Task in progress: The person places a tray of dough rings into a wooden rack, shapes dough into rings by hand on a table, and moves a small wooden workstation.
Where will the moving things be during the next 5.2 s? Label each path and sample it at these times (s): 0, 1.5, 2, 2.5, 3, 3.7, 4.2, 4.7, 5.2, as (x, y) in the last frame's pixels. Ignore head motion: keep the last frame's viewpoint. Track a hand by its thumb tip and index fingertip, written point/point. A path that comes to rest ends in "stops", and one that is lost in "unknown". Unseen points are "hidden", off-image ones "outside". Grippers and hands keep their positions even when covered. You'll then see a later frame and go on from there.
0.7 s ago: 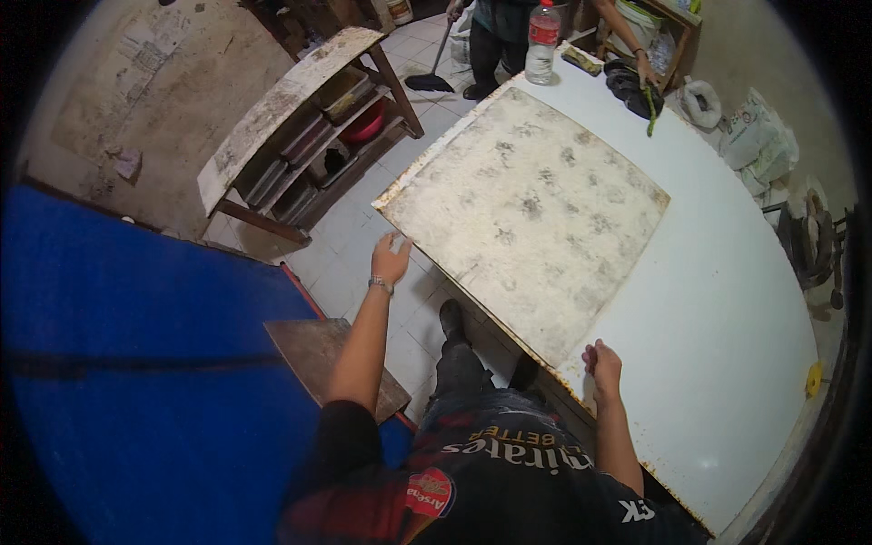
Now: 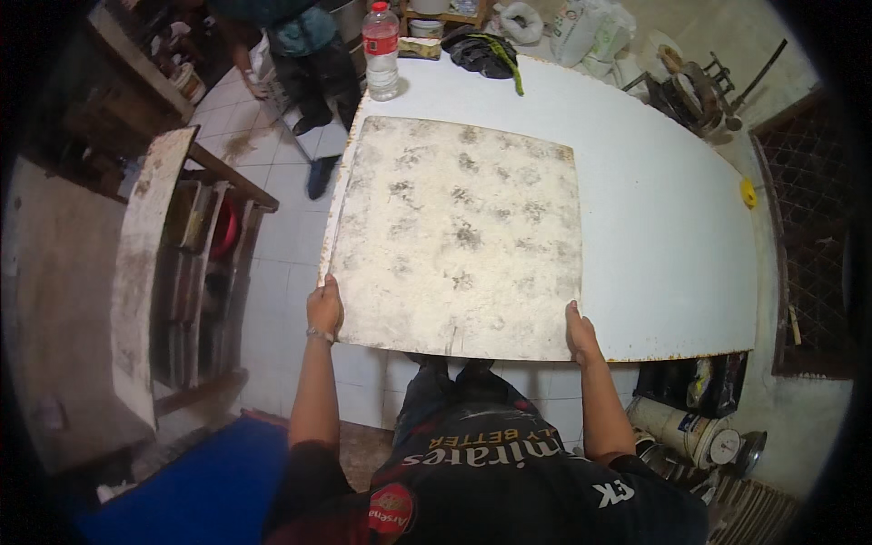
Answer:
square flour-dusted board: (459, 232) (438, 226) stops
left hand: (333, 280)/(332, 295) (263, 377)/(262, 377) (196, 432)/(205, 432) (154, 416)/(152, 415) (137, 405)/(145, 403) (140, 402)/(146, 402) (146, 411)/(153, 406) (140, 400)/(146, 392) (143, 404)/(151, 397)
right hand: (567, 305)/(570, 323) (426, 285)/(454, 271) (259, 270)/(274, 255) (190, 284)/(198, 286) (169, 275)/(173, 279) (175, 271)/(176, 275) (174, 254)/(178, 267) (180, 242)/(191, 255) (184, 249)/(189, 259)

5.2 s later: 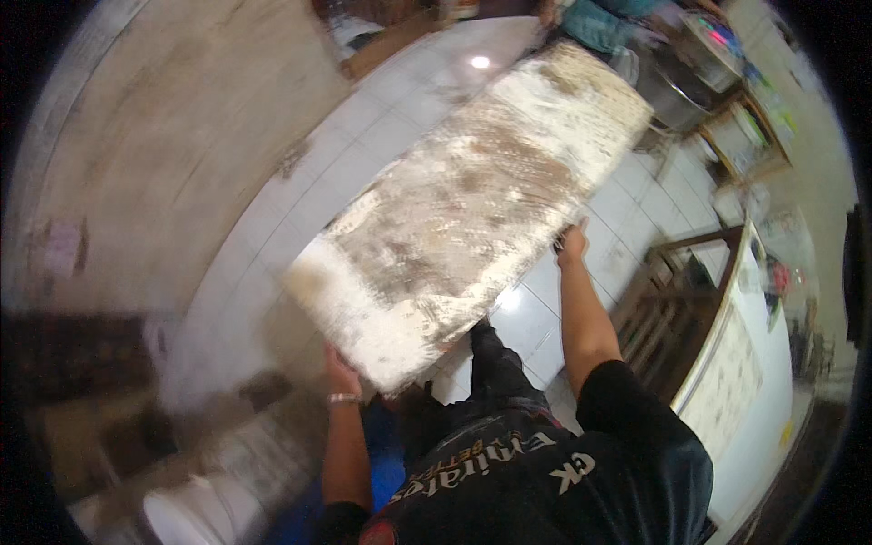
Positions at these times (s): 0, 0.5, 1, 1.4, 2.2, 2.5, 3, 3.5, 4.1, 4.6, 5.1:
small wooden workstation with shelves: (477, 204) (465, 179) stops
left hand: (322, 347)/(334, 337) (313, 334)/(303, 323) (590, 412)/(587, 396) (637, 438)/(631, 427) (455, 402)/(452, 391) (465, 347)/(458, 347) (474, 379)/(469, 377) (513, 307)/(510, 311) (517, 322)/(510, 324) (532, 289)/(530, 292) (523, 285)/(521, 289)
right hand: (571, 220)/(554, 228) (557, 444)/(546, 452) (647, 474)/(640, 474) (694, 479)/(690, 475) (618, 367)/(621, 369) (611, 347)/(609, 354) (606, 257)/(605, 264) (624, 197)/(626, 205) (589, 174)/(589, 180) (603, 191)/(599, 190) (591, 184)/(582, 180)

